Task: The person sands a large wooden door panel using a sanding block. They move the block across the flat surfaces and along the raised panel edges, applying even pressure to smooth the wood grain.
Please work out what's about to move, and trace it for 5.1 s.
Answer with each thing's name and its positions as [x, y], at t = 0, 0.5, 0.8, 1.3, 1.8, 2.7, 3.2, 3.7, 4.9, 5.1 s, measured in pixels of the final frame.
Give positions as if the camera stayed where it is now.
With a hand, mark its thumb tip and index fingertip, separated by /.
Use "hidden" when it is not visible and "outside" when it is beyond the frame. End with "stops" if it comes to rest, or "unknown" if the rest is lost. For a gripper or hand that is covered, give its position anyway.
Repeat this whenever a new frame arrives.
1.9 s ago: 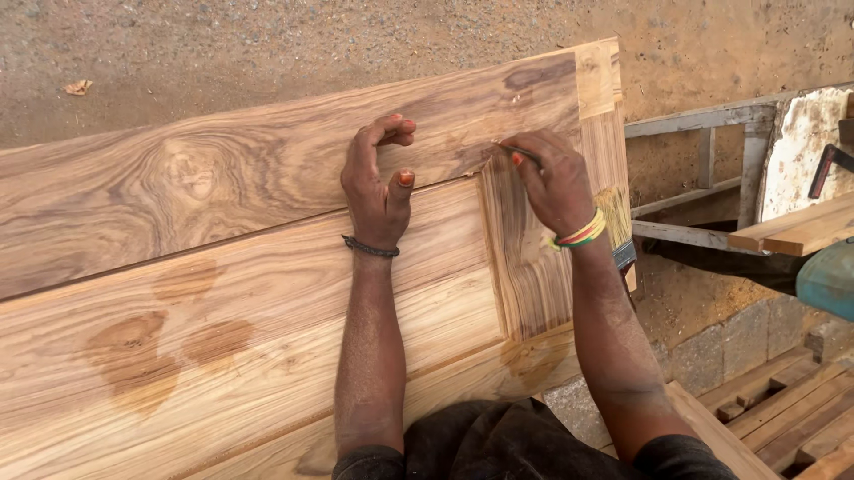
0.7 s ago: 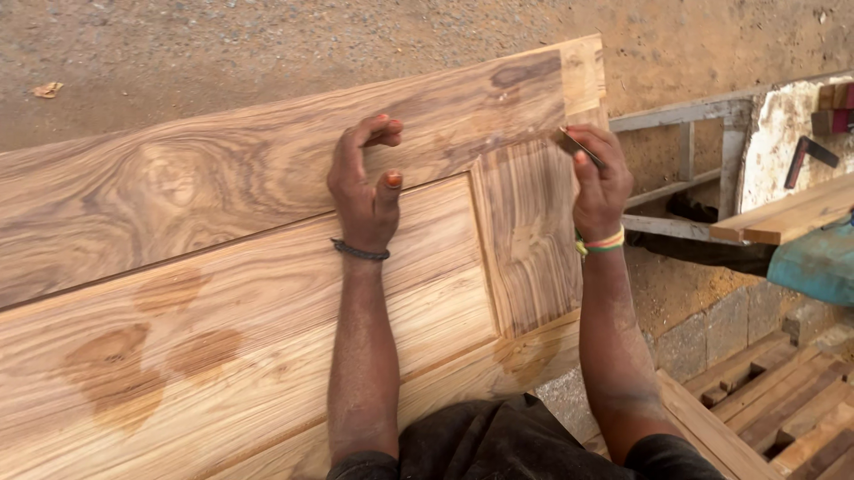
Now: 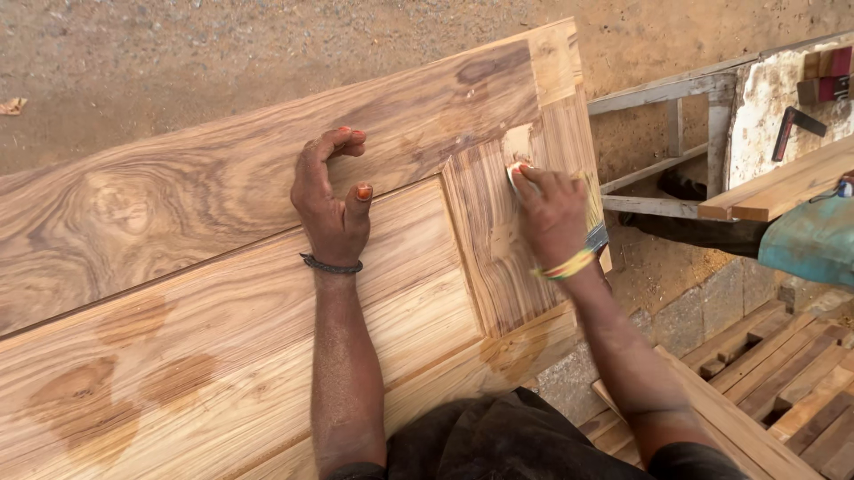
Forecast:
small flat scraper-like sanding piece: [515, 173] [532, 141] [529, 171] [523, 175] [523, 62] [523, 65] [497, 252] [507, 263] [443, 233] [486, 234]
left hand: [367, 184]/[348, 131] [366, 187]/[351, 135] [366, 182]/[352, 132] [374, 178]/[360, 127] [383, 175]/[364, 126] [380, 184]/[366, 136] [375, 189]/[363, 130] [374, 188]/[364, 131] [324, 157]/[328, 119] [341, 157]/[337, 120]
right hand: [521, 190]/[512, 176] [538, 140]/[527, 134] [545, 167]/[530, 170] [527, 172]/[517, 171] [538, 55]/[528, 62] [539, 64]/[524, 63] [500, 256]/[495, 244] [504, 260]/[498, 249] [446, 235]/[443, 227] [494, 238]/[488, 221]

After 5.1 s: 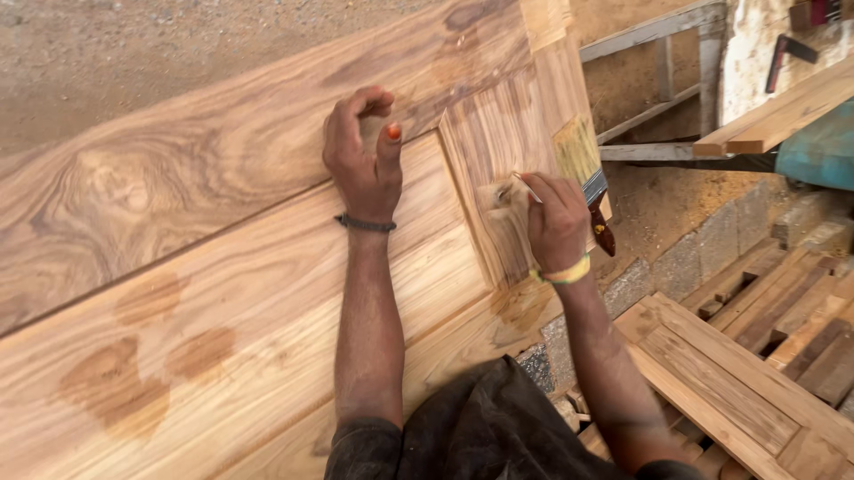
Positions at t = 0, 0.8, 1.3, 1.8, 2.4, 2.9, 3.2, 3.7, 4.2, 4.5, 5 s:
small flat scraper-like sanding piece: [527, 188] [557, 98] [618, 63] [523, 72] [530, 29] [592, 57] [596, 83] [558, 16] [568, 78] [572, 69] outside
left hand: [396, 126]/[378, 97] [471, 247]/[420, 226] [496, 268]/[442, 267] [484, 267]/[432, 265] [483, 266]/[428, 266] [484, 269]/[430, 268] [482, 274]/[427, 269] [479, 278]/[420, 274] [474, 274]/[415, 273] [470, 276]/[411, 273] [469, 275]/[406, 273]
right hand: [536, 191]/[528, 175] [565, 91]/[548, 98] [618, 51]/[597, 68] [532, 62]/[515, 69] [539, 13]/[525, 33] [606, 51]/[587, 54] [599, 75]/[584, 75] [566, 23]/[560, 20] [586, 65]/[569, 78] [571, 69]/[562, 59] outside

